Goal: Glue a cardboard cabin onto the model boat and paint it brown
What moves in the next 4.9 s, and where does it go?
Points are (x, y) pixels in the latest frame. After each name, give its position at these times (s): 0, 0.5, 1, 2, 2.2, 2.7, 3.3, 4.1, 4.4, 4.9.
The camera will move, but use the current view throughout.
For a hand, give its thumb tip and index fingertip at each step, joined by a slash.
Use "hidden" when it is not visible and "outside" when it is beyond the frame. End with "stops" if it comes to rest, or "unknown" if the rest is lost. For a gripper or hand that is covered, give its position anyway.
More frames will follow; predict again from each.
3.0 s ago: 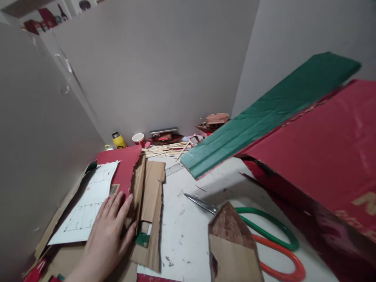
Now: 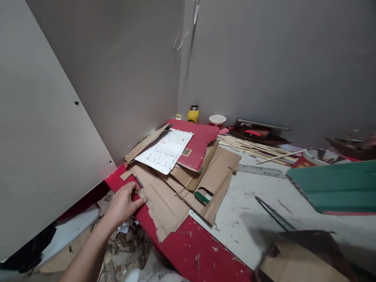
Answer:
red and green printed cardboard sheet: hidden hidden hidden (212, 124) (196, 122) (200, 132) (203, 127) (208, 135) (208, 134) (190, 127)
left hand: (144, 199)/(139, 196) (140, 182)/(136, 182) (319, 264)/(288, 216) (241, 151)/(224, 162) (224, 150)/(209, 148) (230, 157)/(217, 150) (226, 160)/(212, 158) (226, 164)/(214, 177) (229, 167)/(214, 165) (214, 151)/(203, 155)

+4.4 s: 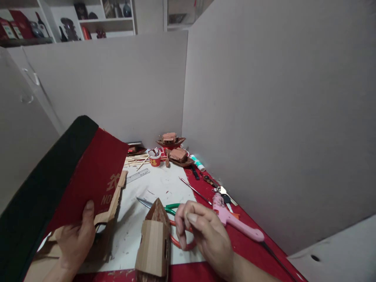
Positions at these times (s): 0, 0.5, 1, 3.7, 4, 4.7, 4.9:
red and green printed cardboard sheet: (73, 184) (35, 193) outside (49, 206) stops
long brown cardboard strip with green and red back: outside outside outside outside (23, 207) (183, 227) (196, 217)
left hand: (91, 206)/(88, 208) (69, 202)/(71, 207) (12, 185)/(19, 187) outside (10, 208)/(25, 203) (148, 213)/(150, 201) (147, 220)/(156, 214)
right hand: (186, 215)/(187, 230) (191, 210)/(191, 224) (189, 201)/(185, 210) unknown

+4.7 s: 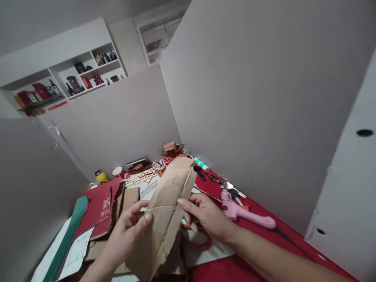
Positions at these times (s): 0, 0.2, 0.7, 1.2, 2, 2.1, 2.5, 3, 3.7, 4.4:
long brown cardboard strip with green and red back: (166, 211) (171, 203) (173, 195) (173, 211) (173, 241) (178, 244) (188, 188) (210, 175) (209, 175) (194, 198)
cardboard model boat with cabin: (173, 262) (173, 262) (173, 262) (173, 262) (173, 262) (173, 262) (173, 262) (173, 262) (157, 248) (159, 244)
left hand: (154, 214)/(156, 206) (154, 220)/(162, 216) (157, 216)/(163, 216) (142, 202)/(148, 201) (157, 203)/(151, 220) (156, 203)/(153, 220) (142, 199)/(148, 201) (164, 215)/(168, 214) (164, 226)/(166, 218) (158, 208)/(159, 208)
right hand: (177, 200)/(186, 218) (186, 186)/(194, 204) (177, 204)/(185, 218) unknown

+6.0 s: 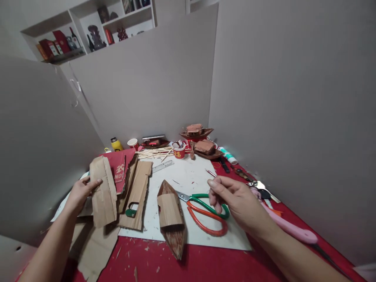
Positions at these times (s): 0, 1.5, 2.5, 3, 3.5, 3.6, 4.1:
long brown cardboard strip with green and red back: (104, 190) (105, 198) stops
cardboard model boat with cabin: (170, 213) (175, 213) (166, 213) (161, 211) (161, 213) (160, 212) (162, 209)
left hand: (104, 179)/(102, 178) (164, 210)/(162, 196) (159, 194)/(181, 206) (156, 191)/(179, 204) (157, 192)/(178, 208) (157, 192)/(178, 208) (157, 191)/(177, 205)
right hand: (208, 180)/(212, 198) (191, 235)/(178, 192) (187, 237)/(180, 194) (203, 197)/(200, 176) (198, 170)/(197, 167) (194, 160)/(195, 156) (180, 147)/(180, 146)

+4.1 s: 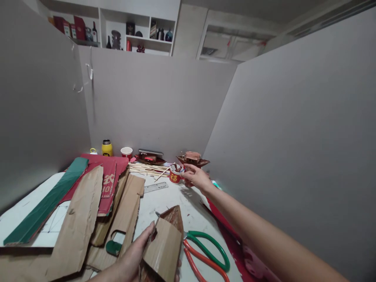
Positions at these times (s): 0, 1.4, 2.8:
blue paintbrush: hidden (198, 167) (196, 233)
right hand: (181, 170)/(180, 168) (210, 162)/(206, 164) (211, 221)/(207, 228)

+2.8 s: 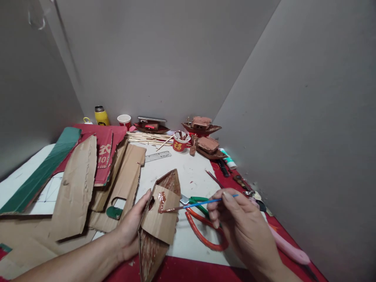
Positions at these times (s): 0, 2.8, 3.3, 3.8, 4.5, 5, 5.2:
cardboard model boat with cabin: (160, 218) (165, 224) (165, 224) (164, 221) (163, 223) (164, 227) (164, 228)
blue paintbrush: (200, 204) hidden hidden (235, 218) (211, 205) (207, 195) (209, 202)
left hand: (152, 191)/(173, 207) (156, 202)/(151, 194) (155, 200)/(150, 194) (154, 196)/(168, 199) (156, 195)/(178, 215) stops

